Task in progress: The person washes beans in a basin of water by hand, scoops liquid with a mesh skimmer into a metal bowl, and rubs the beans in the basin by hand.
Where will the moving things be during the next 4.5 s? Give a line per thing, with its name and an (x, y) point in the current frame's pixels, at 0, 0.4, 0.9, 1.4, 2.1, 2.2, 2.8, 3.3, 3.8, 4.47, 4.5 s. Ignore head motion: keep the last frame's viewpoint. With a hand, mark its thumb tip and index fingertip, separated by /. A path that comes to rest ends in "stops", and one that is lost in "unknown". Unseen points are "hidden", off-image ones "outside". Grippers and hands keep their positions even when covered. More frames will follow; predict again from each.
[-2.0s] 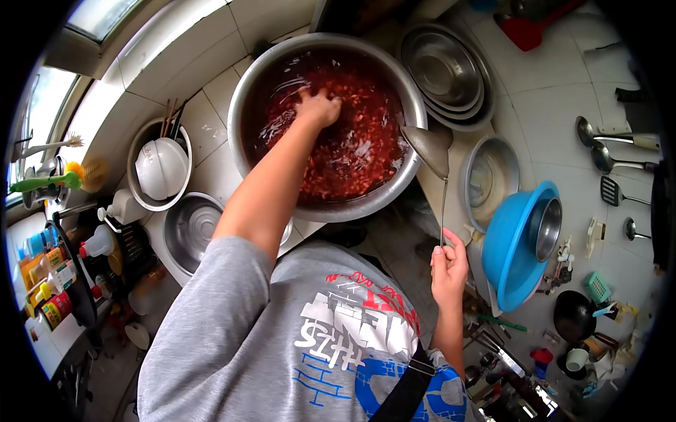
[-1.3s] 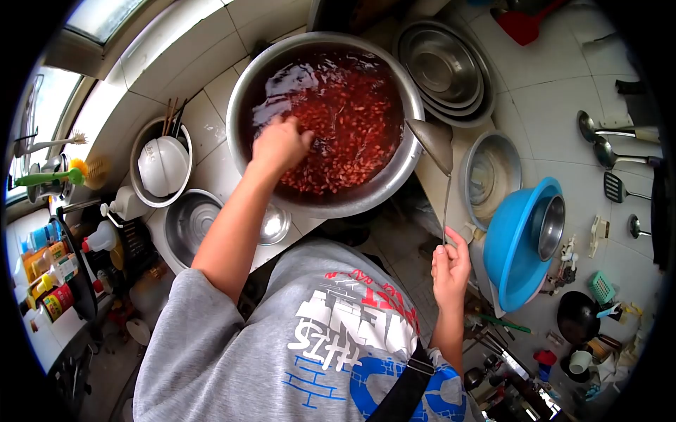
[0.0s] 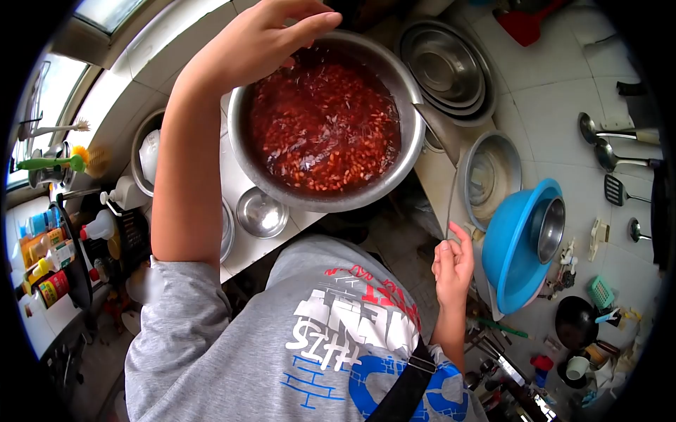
metal mesh skimmer: (445, 136) (439, 133) (429, 132) (424, 131) (426, 130) (428, 132) (431, 136) (437, 143) (422, 151) stops
left hand: (335, 20)/(328, 14) (282, 121)/(278, 115) (269, 157)/(268, 152) (252, 152)/(252, 147) (345, 175)/(334, 170) (347, 165)/(341, 158) (314, 96)/(306, 86) (345, 166)/(342, 152) (347, 113)/(356, 88) (332, 177)/(338, 147) (335, 180)/(344, 151)
right hand: (443, 242)/(448, 224) (442, 240)/(446, 221) (438, 238)/(440, 219) (436, 235)/(437, 216) (436, 235)/(438, 215) (436, 236)/(437, 217) (436, 236)/(439, 218) (442, 242)/(444, 223) (430, 251)/(434, 232) (438, 247)/(440, 228) (438, 246)/(440, 227)

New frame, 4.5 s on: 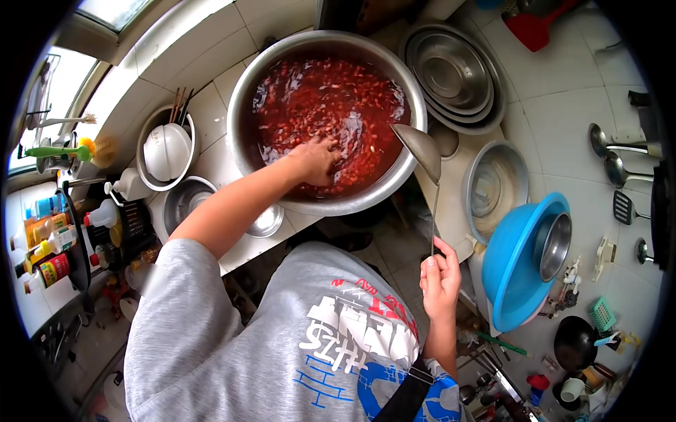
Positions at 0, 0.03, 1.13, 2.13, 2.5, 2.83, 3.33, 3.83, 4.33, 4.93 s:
metal mesh skimmer: (423, 155) (422, 155) (412, 145) (437, 149) (430, 145) (424, 144) (423, 146) (421, 144) (305, 99) (280, 92)
left hand: (330, 181)/(337, 151) (333, 183)/(343, 155) (363, 145)/(361, 134) (271, 111)/(271, 97) (249, 148)/(248, 135) (245, 148)/(244, 136) (242, 144)/(244, 133) (242, 135)/(243, 127) (237, 130)/(238, 131) (240, 130)/(240, 133)
right hand: (430, 259)/(433, 239) (430, 258)/(434, 238) (421, 254)/(424, 234) (436, 261)/(440, 239) (433, 256)/(435, 236) (429, 255)/(430, 235) (423, 251)/(425, 232) (420, 246)/(420, 229) (335, 174)/(324, 169) (299, 139)/(295, 140)

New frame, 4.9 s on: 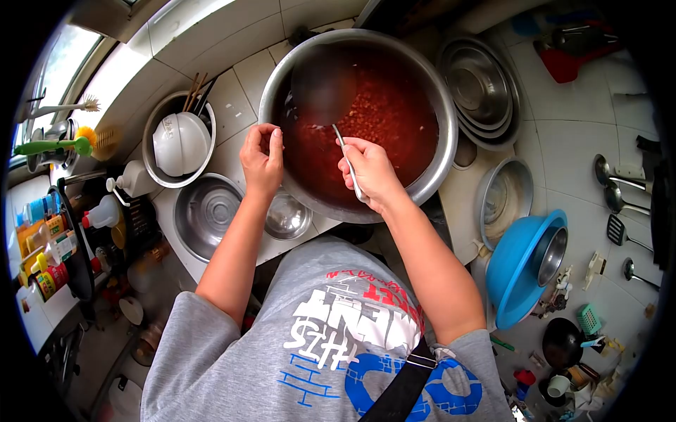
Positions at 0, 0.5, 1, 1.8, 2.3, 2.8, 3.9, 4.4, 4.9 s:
metal mesh skimmer: (325, 93) (327, 89) (341, 87) (389, 92) (412, 92) (488, 192) (476, 247) (445, 226) (433, 234)
left hand: (278, 130)/(277, 133) (278, 130)/(277, 132) (280, 130)/(278, 133) (282, 130)/(279, 133) (282, 130)/(280, 131) (285, 130)/(284, 131) (461, 265)/(474, 257) (428, 239)/(426, 237) (375, 282)/(377, 276)
right hand: (346, 147)/(337, 145) (350, 148)/(342, 145) (362, 149)/(352, 145) (397, 148)/(388, 144) (422, 183)/(416, 170) (455, 285)/(463, 268) (453, 315)/(458, 304) (441, 285)/(440, 280) (420, 281)/(421, 280)

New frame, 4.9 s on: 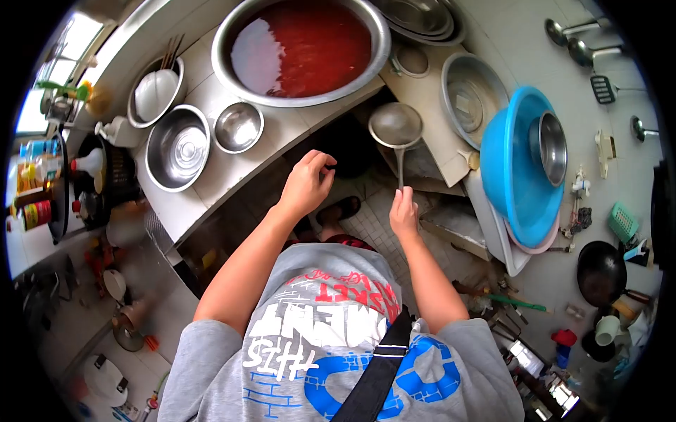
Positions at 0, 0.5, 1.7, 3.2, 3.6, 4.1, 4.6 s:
metal mesh skimmer: (396, 129) (410, 125) (311, 12) (253, 45) (269, 38) (343, 44) (416, 86)
left hand: (331, 172)/(332, 165) (282, 214)/(282, 207) (324, 146)/(324, 137) (252, 100)/(252, 98) (251, 97)/(251, 96) (312, 39)/(324, 16) (396, 100)/(402, 95)
right hand: (399, 189)/(401, 190) (405, 200)/(393, 210) (330, 49)/(323, 63) (289, 79)/(301, 86) (313, 78)/(309, 93) (371, 117)/(366, 126) (431, 175)/(431, 180)

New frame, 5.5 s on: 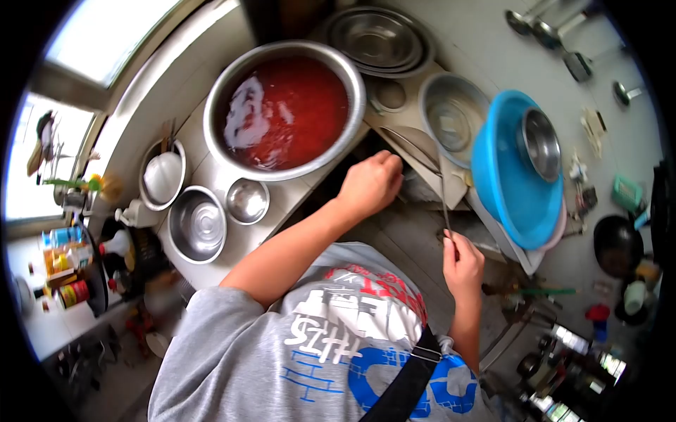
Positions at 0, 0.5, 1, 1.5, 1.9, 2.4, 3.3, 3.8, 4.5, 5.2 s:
metal mesh skimmer: (418, 151) (418, 137) (404, 110) (243, 81) (266, 73) (294, 62) (348, 90) (349, 91) (351, 93) (374, 91)
left hand: (397, 176)/(395, 172) (358, 188)/(366, 177) (295, 159)/(297, 151) (275, 163)/(274, 161) (265, 167)/(264, 166) (276, 157)/(277, 152) (341, 101)/(352, 85) (352, 105)/(356, 97) (359, 102)/(355, 93) (359, 131)/(358, 123)
right hand: (448, 238)/(450, 232) (440, 219)/(440, 208) (418, 191)/(417, 185) (278, 119)/(275, 132) (294, 106)/(291, 115) (332, 116)/(335, 124) (388, 174)/(392, 168) unknown

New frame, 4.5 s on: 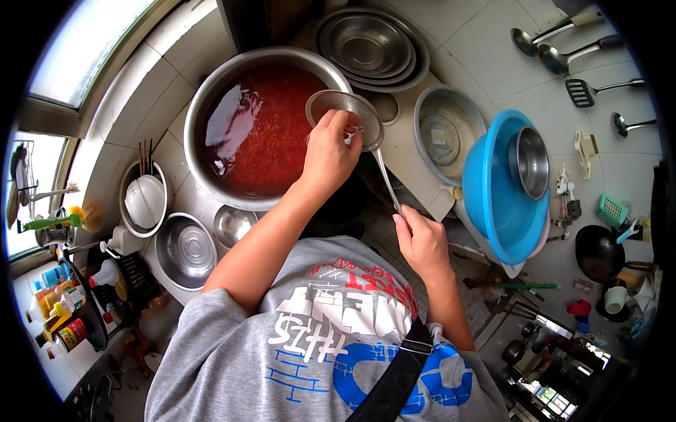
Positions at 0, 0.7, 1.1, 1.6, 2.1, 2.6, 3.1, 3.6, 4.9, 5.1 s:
metal mesh skimmer: (350, 123) (374, 122) (400, 118) (406, 119) (349, 101) (327, 103) (322, 98) (315, 100) (309, 113) (307, 113)
handful of red beans: hidden hidden hidden hidden hidden hidden (263, 146) (247, 147) hidden hidden
left hand: (359, 135)/(355, 125) (359, 169)/(357, 161) (351, 188)/(357, 179) (343, 202)/(352, 196) (277, 174)/(266, 159) (296, 143)/(299, 120) (255, 124)/(272, 128) (213, 126)/(248, 107) (289, 162)/(281, 127) (288, 161)/(284, 151)
right hand: (398, 218)/(402, 209) (411, 220)/(417, 213) (427, 219)/(431, 214) (423, 218)/(426, 214) (393, 193)/(395, 184) (375, 185)/(379, 176) (369, 181)/(371, 172) (363, 182)/(366, 173) (359, 194)/(360, 187) (358, 196)/(360, 188)

